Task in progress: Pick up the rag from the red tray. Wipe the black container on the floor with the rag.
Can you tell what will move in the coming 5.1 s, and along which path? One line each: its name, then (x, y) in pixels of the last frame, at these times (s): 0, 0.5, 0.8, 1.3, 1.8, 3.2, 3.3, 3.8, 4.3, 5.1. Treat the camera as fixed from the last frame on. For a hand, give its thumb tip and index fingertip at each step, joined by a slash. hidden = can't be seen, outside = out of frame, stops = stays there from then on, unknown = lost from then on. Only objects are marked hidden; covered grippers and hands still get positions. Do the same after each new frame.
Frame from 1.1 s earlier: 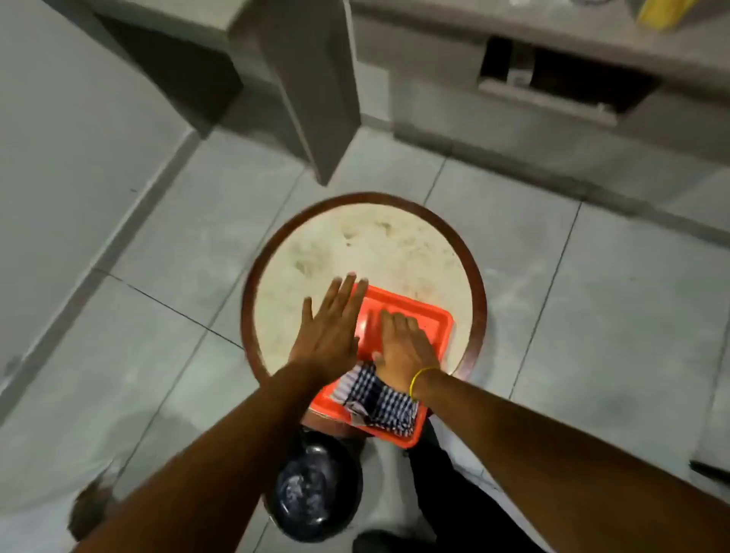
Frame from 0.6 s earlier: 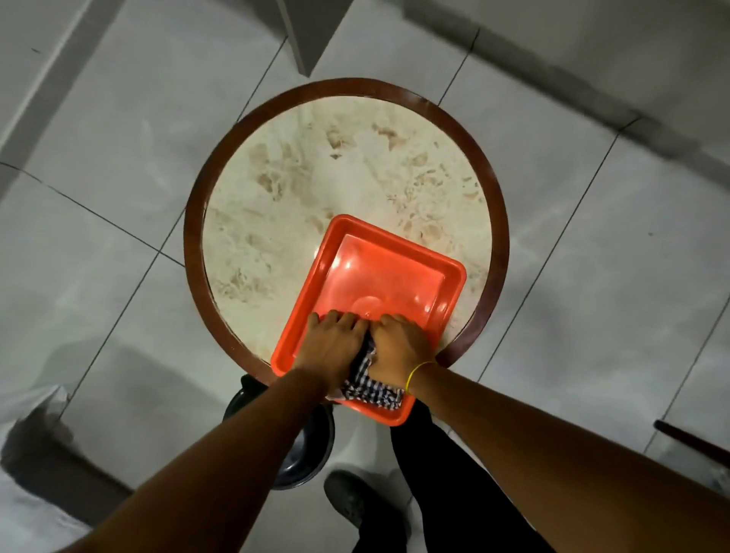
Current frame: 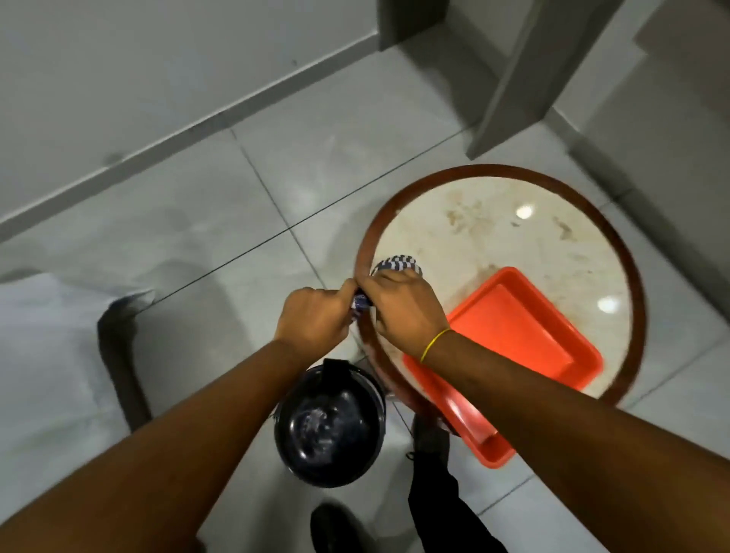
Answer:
black and white checkered rag: (380, 283) (312, 411) (302, 421) (301, 427) (328, 451) (310, 456) (302, 457) (301, 424) (326, 404) (326, 419)
left hand: (342, 321)/(344, 296) (313, 451)/(313, 415) (275, 425)/(264, 412) (272, 401)/(281, 412) (277, 399)/(287, 420) (262, 411)/(265, 431) (261, 411)/(265, 430) (261, 409)/(271, 428) (261, 411)/(264, 431) (259, 412)/(265, 431)
right hand: (380, 307)/(365, 289) (329, 439)/(312, 407) (308, 440)/(310, 401) (278, 444)/(277, 411) (354, 481)/(324, 491) (320, 448)/(366, 436) (307, 469)/(334, 432) (279, 455)/(273, 420) (311, 381)/(334, 367) (341, 461)/(310, 446)

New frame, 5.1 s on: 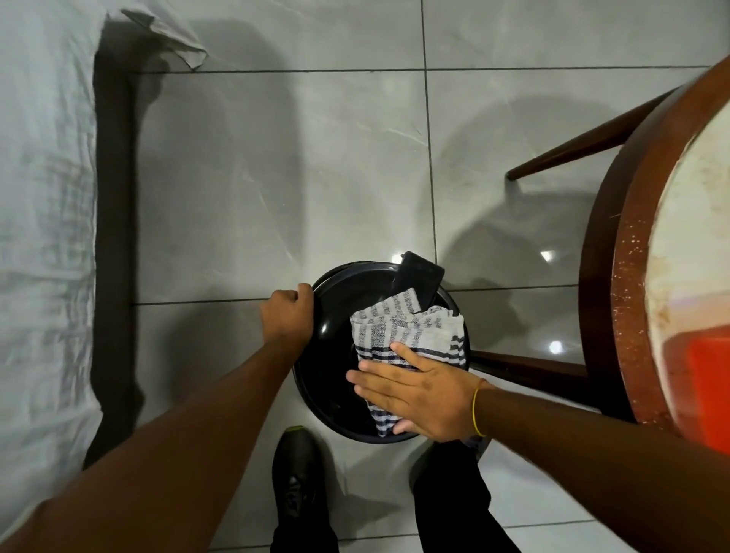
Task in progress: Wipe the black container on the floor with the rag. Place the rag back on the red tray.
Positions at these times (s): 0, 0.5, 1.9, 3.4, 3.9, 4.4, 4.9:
black and white checkered rag: (407, 351) (425, 372) (431, 378) (391, 401) (386, 399) (381, 398) (422, 430)
left hand: (299, 286)/(298, 318) (299, 297)/(296, 325) (302, 299)/(299, 325) (319, 291)/(315, 324) (321, 291)/(314, 325) (360, 298)/(356, 282) (424, 388)/(440, 385)
right hand: (390, 415)/(359, 373) (379, 318)/(431, 317) (412, 358)/(456, 350) (377, 444)/(341, 414) unknown

